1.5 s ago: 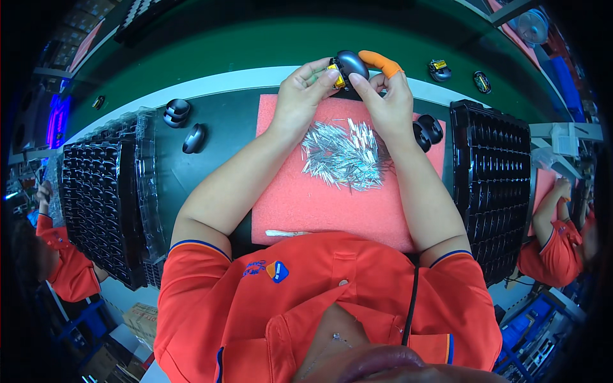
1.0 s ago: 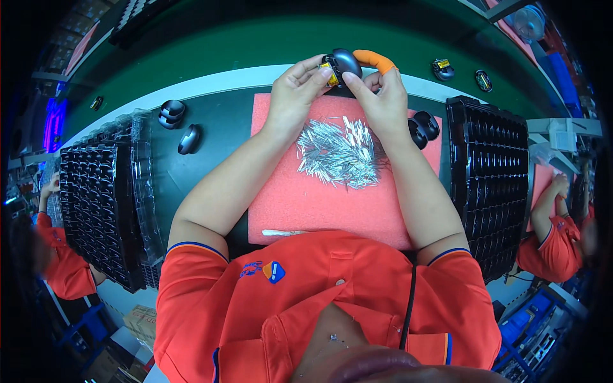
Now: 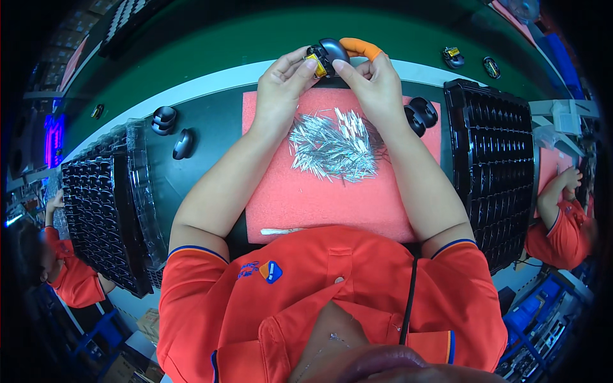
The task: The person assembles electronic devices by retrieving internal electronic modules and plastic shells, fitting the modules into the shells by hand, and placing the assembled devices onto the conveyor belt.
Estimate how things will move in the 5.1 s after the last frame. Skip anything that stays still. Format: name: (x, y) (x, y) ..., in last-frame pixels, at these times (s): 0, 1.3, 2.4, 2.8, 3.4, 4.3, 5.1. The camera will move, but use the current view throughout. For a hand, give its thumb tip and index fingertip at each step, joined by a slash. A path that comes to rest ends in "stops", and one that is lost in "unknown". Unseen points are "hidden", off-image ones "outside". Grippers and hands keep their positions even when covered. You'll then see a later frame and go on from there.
dark oval plastic shell: (333, 53) (325, 40) (422, 40) stops
electronic module with yellow battery: (317, 62) (299, 48) (399, 38) stops
dark oval plastic shell: (184, 144) (184, 144) (185, 141) (254, 94) (318, 69) (333, 56) (335, 56)
electronic module with yellow battery: (98, 111) (98, 111) (98, 111) (98, 111) (98, 111) (295, 55) (319, 65)
left hand: (310, 59)/(311, 49) (315, 39)/(296, 20) (175, 156)/(159, 141) (237, 124)/(219, 86) (150, 47)/(146, 33) (287, 49)/(296, 37) (314, 61)/(316, 52)
right hand: (337, 66)/(349, 47) (342, 60)/(356, 37) (337, 64)/(344, 50) (309, 80)/(308, 61) (336, 62)/(321, 57) (348, 50)/(335, 44) (338, 62)/(343, 44)

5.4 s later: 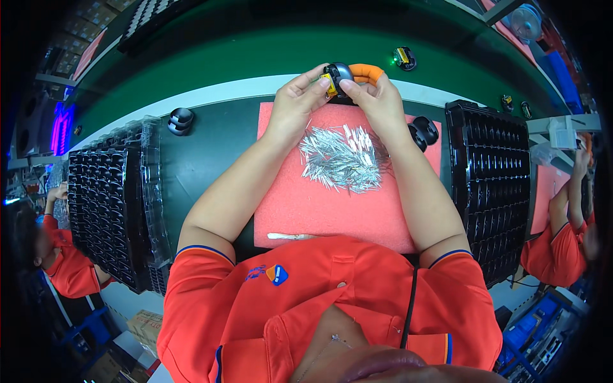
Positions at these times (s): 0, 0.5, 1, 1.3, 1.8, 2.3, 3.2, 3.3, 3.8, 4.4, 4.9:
dark oval plastic shell: (343, 79) (300, 47) (295, 40) (315, 37) stops
electronic module with yellow battery: (329, 83) (291, 50) (285, 41) (306, 37) stops
black hinged earbud case: (181, 121) (181, 121) (181, 121) (181, 121) (176, 120) (203, 109) (419, 190) (420, 190) (421, 185) (423, 176) (423, 176)
left hand: (325, 78)/(328, 67) (292, 45)/(275, 31) (279, 37)/(270, 26) (226, 72)/(213, 58) (192, 113)/(162, 101) (223, 111)/(197, 79) (407, 203)/(452, 197) (408, 203)/(453, 195) (404, 205)/(434, 176) (407, 175)/(439, 161) (360, 357)/(380, 346)
right hand: (344, 83)/(351, 70) (337, 100)/(340, 90) (341, 125)/(340, 114) (335, 124)/(338, 112) (324, 122)/(327, 114) (324, 119)/(324, 113) (468, 177)/(471, 162) (462, 178)/(465, 163) (437, 184)/(437, 170) (434, 197)/(434, 189) (433, 206)/(439, 193)

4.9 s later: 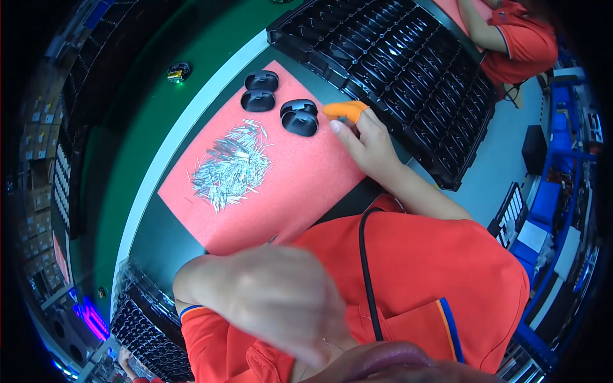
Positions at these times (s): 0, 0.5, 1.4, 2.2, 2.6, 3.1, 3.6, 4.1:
dark oval plastic shell: hidden hidden hidden hidden (460, 49) (477, 55) (408, 109) (417, 127)
left hand: (319, 340)/(334, 320) outside/(302, 362) (147, 131)/(153, 125) (153, 132)/(160, 129) (149, 135)/(156, 133) (151, 136)/(157, 136) (201, 117)/(207, 120) (305, 162)/(301, 163)
right hand: (335, 127)/(330, 111) (231, 250)/(234, 233) (234, 251)/(235, 242) (443, 68)/(444, 63) (468, 59)/(471, 57) (485, 67)/(489, 65) (430, 120)/(420, 117) (438, 137)/(431, 131)

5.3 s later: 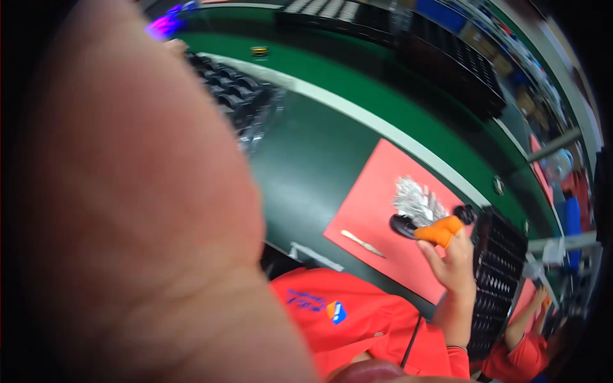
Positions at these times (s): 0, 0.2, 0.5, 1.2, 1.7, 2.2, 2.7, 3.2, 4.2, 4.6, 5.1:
dark oval plastic shell: (404, 226) (402, 195) (380, 180) (388, 151) (424, 165) (438, 186) (436, 209) (435, 217) (435, 212) (442, 212) (445, 211)
right hand: (421, 242)/(422, 235) (417, 214)/(419, 206) (399, 202)/(400, 193) (422, 191)/(428, 171) (435, 189)/(438, 172) (442, 206)/(443, 194) (465, 208)/(462, 200) (454, 209)/(450, 201) (449, 213)/(451, 206) (454, 220)/(459, 213) (454, 219)/(459, 212)

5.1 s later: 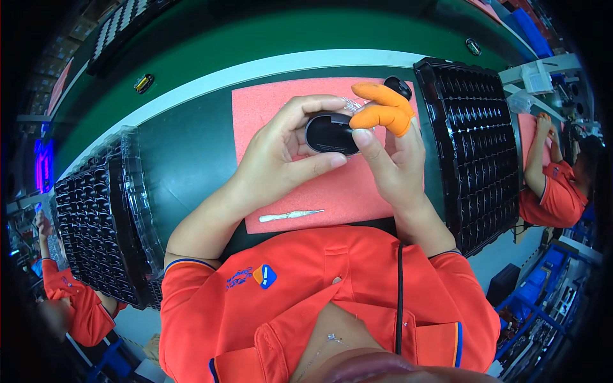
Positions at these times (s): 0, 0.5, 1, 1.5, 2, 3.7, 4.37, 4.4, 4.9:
dark oval plastic shell: (332, 134) (336, 140) (339, 141) (341, 135) (346, 122) (305, 62) (308, 73) stops
electronic module with yellow battery: (144, 83) (144, 83) (144, 83) (144, 83) (144, 83) (292, 73) (262, 66) stops
left hand: (343, 166)/(342, 104) (342, 173)/(340, 113) (343, 172)/(342, 114) (349, 165)/(343, 111) (304, 105)/(292, 54) (286, 73)/(288, 66) (251, 65)/(260, 58) stops
right hand: (355, 134)/(358, 118) (354, 132)/(358, 118) (356, 134)/(357, 120) (359, 142)/(365, 106) (370, 106)/(350, 97) (317, 71)/(322, 56) (319, 75)/(326, 63) (318, 76)/(326, 64) (317, 80)/(326, 66)

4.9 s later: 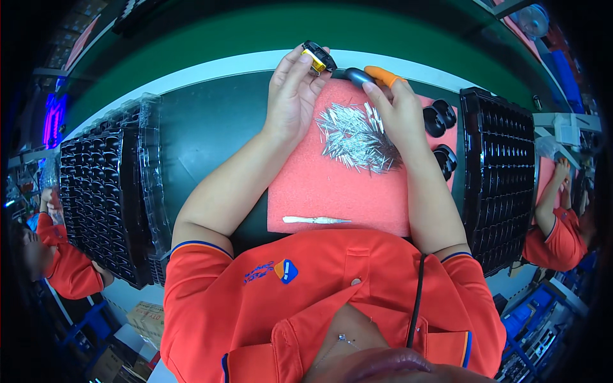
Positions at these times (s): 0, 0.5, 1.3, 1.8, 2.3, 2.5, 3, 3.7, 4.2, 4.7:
dark oval plastic shell: (359, 78) (366, 71) (366, 66) (363, 72) (367, 68) (370, 68) (365, 69) stops
electronic module with yellow battery: (318, 57) (325, 60) (349, 78) stops
left hand: (304, 56)/(312, 46) (312, 57)/(319, 46) (341, 73)/(345, 67) (343, 73)/(345, 66) (341, 73)/(346, 68) (343, 72)/(349, 69) (345, 75)/(349, 69) (340, 77)/(342, 68) (345, 77)/(344, 70) (344, 78)/(342, 64)
right hand: (368, 85)/(378, 71) (378, 77)/(380, 66) (375, 79)/(381, 62) (379, 77)/(379, 66) (372, 79)/(381, 59) (377, 77)/(383, 60) (371, 82)/(379, 61) (369, 86)/(380, 62) (368, 86)/(380, 63) (365, 89)/(380, 66)

